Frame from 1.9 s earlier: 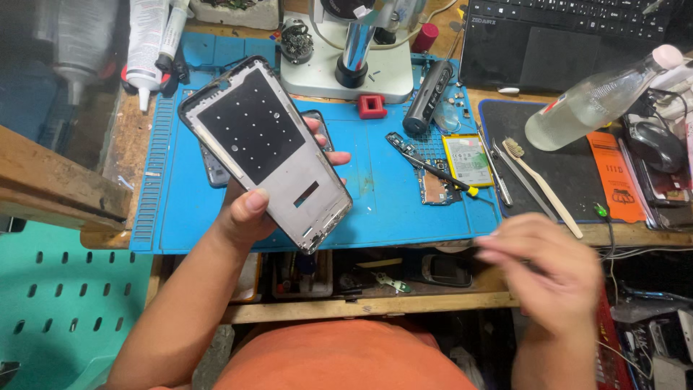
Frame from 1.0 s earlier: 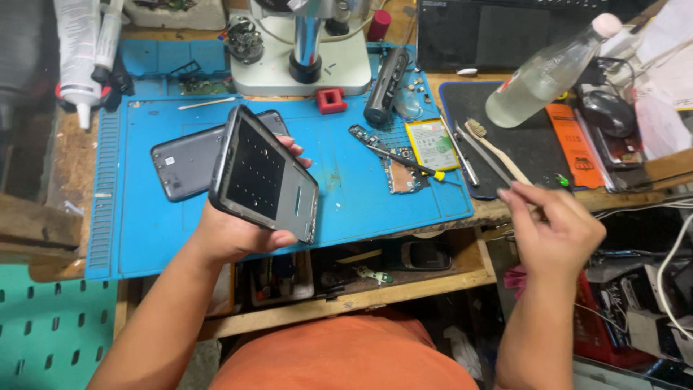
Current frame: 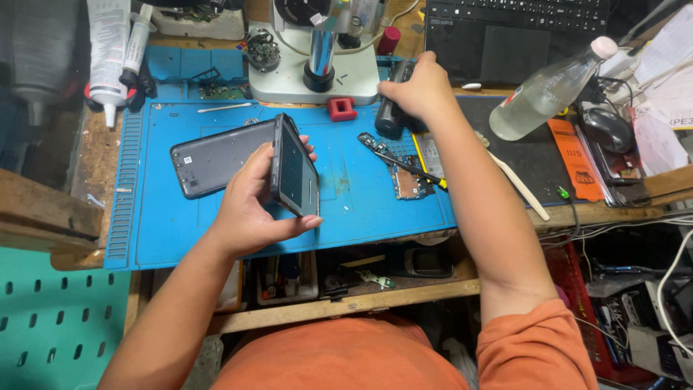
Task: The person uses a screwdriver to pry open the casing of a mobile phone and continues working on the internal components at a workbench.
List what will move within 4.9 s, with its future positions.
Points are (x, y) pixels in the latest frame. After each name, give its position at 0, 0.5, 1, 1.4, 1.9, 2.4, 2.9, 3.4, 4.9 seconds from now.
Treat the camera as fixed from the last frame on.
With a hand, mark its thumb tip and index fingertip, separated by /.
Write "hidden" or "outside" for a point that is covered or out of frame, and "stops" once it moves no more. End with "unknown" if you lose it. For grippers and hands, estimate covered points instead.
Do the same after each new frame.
dark electric screwdriver with long tip: (393, 102) (455, 217) (416, 267) (413, 266) (413, 267) (413, 266) (422, 260) (411, 261) (412, 261)
left hand: (318, 222)/(304, 141) (306, 229)/(299, 137) (308, 236)/(308, 146) (307, 236)/(306, 147) (309, 237)/(309, 149) (309, 235)/(308, 149) (308, 234)/(307, 150) (310, 234)/(306, 155) (310, 235)/(299, 153)
right hand: (381, 83)/(423, 62) (455, 205)/(435, 170) (413, 292)/(395, 245) (408, 292)/(386, 250) (405, 292)/(384, 251) (408, 292)/(385, 250) (417, 288)/(396, 244) (405, 289)/(384, 246) (402, 286)/(383, 244)

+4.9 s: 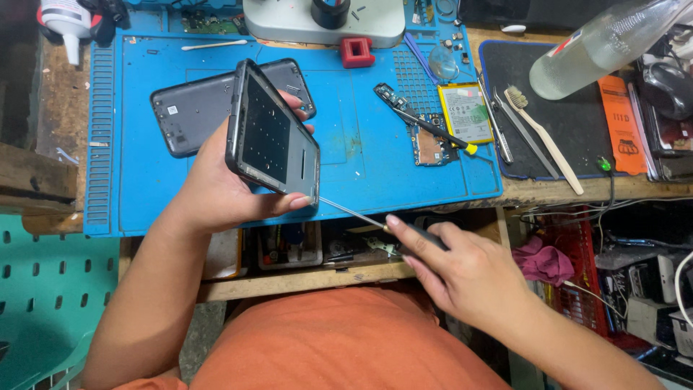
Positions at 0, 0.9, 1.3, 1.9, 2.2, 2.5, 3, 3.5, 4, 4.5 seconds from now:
silver and black phone frame: (275, 136) (264, 225) (266, 226) (279, 227) (275, 224) (268, 221) (267, 224) stops
dark electric screwdriver with long tip: (426, 243) (430, 253) (428, 245) (433, 247) (429, 242) (428, 240) (424, 240) (412, 230) stops
left hand: (306, 208)/(293, 106) (330, 233)/(247, 176) (336, 237)/(244, 176) (339, 237)/(275, 176) (343, 230)/(248, 173) (338, 226)/(245, 169) (337, 228)/(243, 171) (342, 224)/(243, 166) (342, 229)/(262, 170) (338, 229)/(267, 169)
right hand: (408, 262)/(390, 217) (416, 275)/(397, 220) (410, 266)/(393, 211) (418, 271)/(396, 216) (412, 263)/(396, 212) (409, 261)/(393, 213) (406, 262)/(390, 215) (396, 254)/(379, 207) stops

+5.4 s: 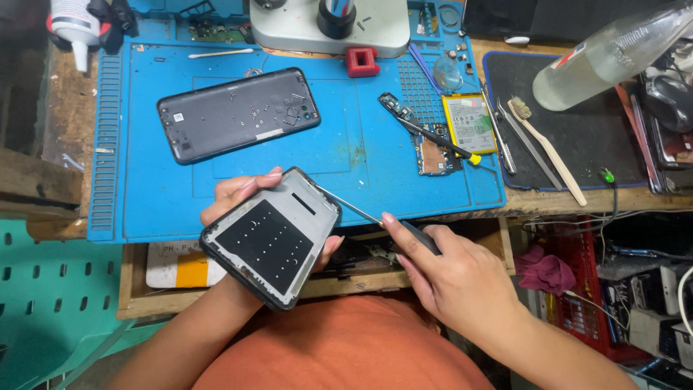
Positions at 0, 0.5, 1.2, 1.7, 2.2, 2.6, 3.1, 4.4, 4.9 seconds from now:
silver and black phone frame: (275, 235) (272, 234) (272, 230) (271, 228) (265, 183) (269, 173) (280, 168) (277, 183) (301, 184)
dark electric screwdriver with long tip: (419, 242) (412, 232) (411, 226) (416, 231) (429, 224) (432, 224) (436, 224) (410, 282) (412, 283)
left hand: (346, 235)/(253, 180) (339, 231)/(257, 186) (340, 231)/(252, 183) (336, 232)/(256, 180) (309, 226)/(273, 137) (311, 224)/(282, 125) (317, 217)/(310, 144) (299, 201)/(217, 119) (292, 213)/(228, 138)
right hand: (404, 263)/(386, 217) (395, 253)/(375, 209) (396, 250)/(374, 205) (398, 252)/(376, 208) (412, 245)/(392, 200) (415, 242)/(394, 199) (417, 243)/(397, 199) (416, 279)/(397, 231) (416, 281)/(401, 234)

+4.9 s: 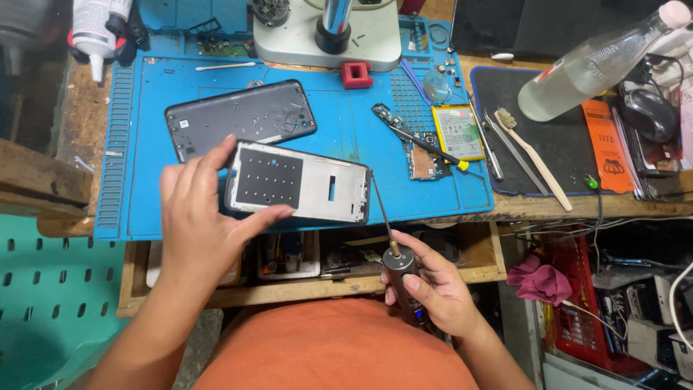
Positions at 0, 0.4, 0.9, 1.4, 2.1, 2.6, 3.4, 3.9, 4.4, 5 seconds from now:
silver and black phone frame: (298, 184) (309, 187) (309, 187) (309, 187) (309, 187) (309, 187) (314, 191) (339, 180) stops
dark electric screwdriver with long tip: (406, 282) (385, 283) (367, 287) (361, 286) (413, 280) (452, 263) (452, 269) (455, 267) (459, 255) (452, 247)
left hand: (289, 213)/(230, 141) (322, 223)/(289, 161) (315, 216)/(334, 222) (305, 209)/(319, 215) (200, 180)/(194, 199) (274, 234)/(259, 146) (298, 234)/(279, 157) (357, 234)/(303, 115) (356, 224)/(319, 123) (359, 222)/(315, 131)
right hand: (410, 280)/(396, 235) (387, 287)/(375, 241) (371, 291)/(355, 247) (368, 293)/(350, 252) (409, 292)/(405, 245) (442, 272)/(449, 227) (445, 280)/(437, 226) (446, 277)/(442, 227) (446, 264)/(441, 219) (440, 259)/(439, 213)

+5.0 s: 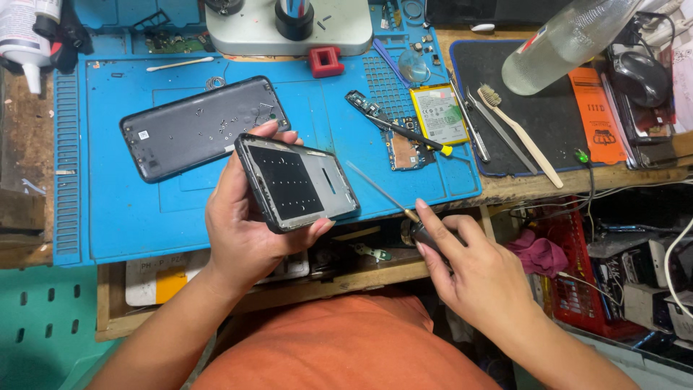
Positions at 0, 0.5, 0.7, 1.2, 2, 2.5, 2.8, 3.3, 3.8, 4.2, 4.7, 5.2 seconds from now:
silver and black phone frame: (299, 182) (300, 182) (299, 181) (303, 173) (290, 163) (278, 159) stops
dark electric screwdriver with long tip: (433, 238) (429, 236) (429, 233) (435, 230) (433, 228) (433, 229) (434, 230) (437, 235) (438, 224) (438, 229) (440, 226) (442, 220)
left hand: (329, 224)/(272, 131) (333, 226)/(273, 130) (334, 225)/(274, 130) (337, 219)/(281, 112) (313, 216)/(286, 113) (292, 202)/(266, 106) (286, 197)/(262, 107) (289, 199)/(264, 108) stops
right hand: (422, 252)/(417, 204) (418, 253)/(411, 205) (417, 250)/(409, 200) (423, 250)/(411, 201) (420, 247)/(401, 197) (419, 249)/(406, 202) (419, 250)/(406, 203) (426, 259)/(410, 202) (425, 249)/(410, 196) (427, 253)/(407, 204) (430, 251)/(407, 202) (429, 244)/(406, 195)

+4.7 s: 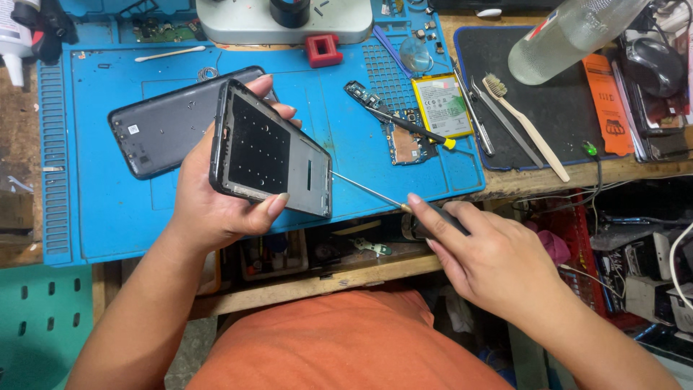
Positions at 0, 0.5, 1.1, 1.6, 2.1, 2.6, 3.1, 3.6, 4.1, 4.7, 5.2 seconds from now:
silver and black phone frame: (275, 155) (276, 152) (272, 165) (263, 157) (257, 149) (238, 148) (273, 118) stops
dark electric screwdriver with long tip: (444, 223) (446, 216) (431, 233) (426, 231) (427, 228) (437, 227) (425, 234) (419, 229) (420, 227) (419, 225) (418, 233)
left hand: (287, 201)/(262, 96) (286, 199)/(266, 97) (292, 211)/(249, 117) (276, 193)/(235, 107) (265, 178)/(228, 92) (217, 150)/(215, 72) (253, 75)/(294, 78) (247, 78)/(297, 79) (250, 79)/(300, 81) (256, 80)/(303, 83) (250, 78)/(300, 80)
right hand: (433, 248)/(411, 198) (432, 241)/(410, 191) (425, 251)/(417, 193) (417, 247)/(405, 200) (417, 244)/(402, 195) (427, 242)/(424, 183) (423, 256)/(392, 224) (419, 253)/(384, 218) (424, 255)/(386, 215) (427, 252)/(387, 214) (425, 261)/(383, 222)

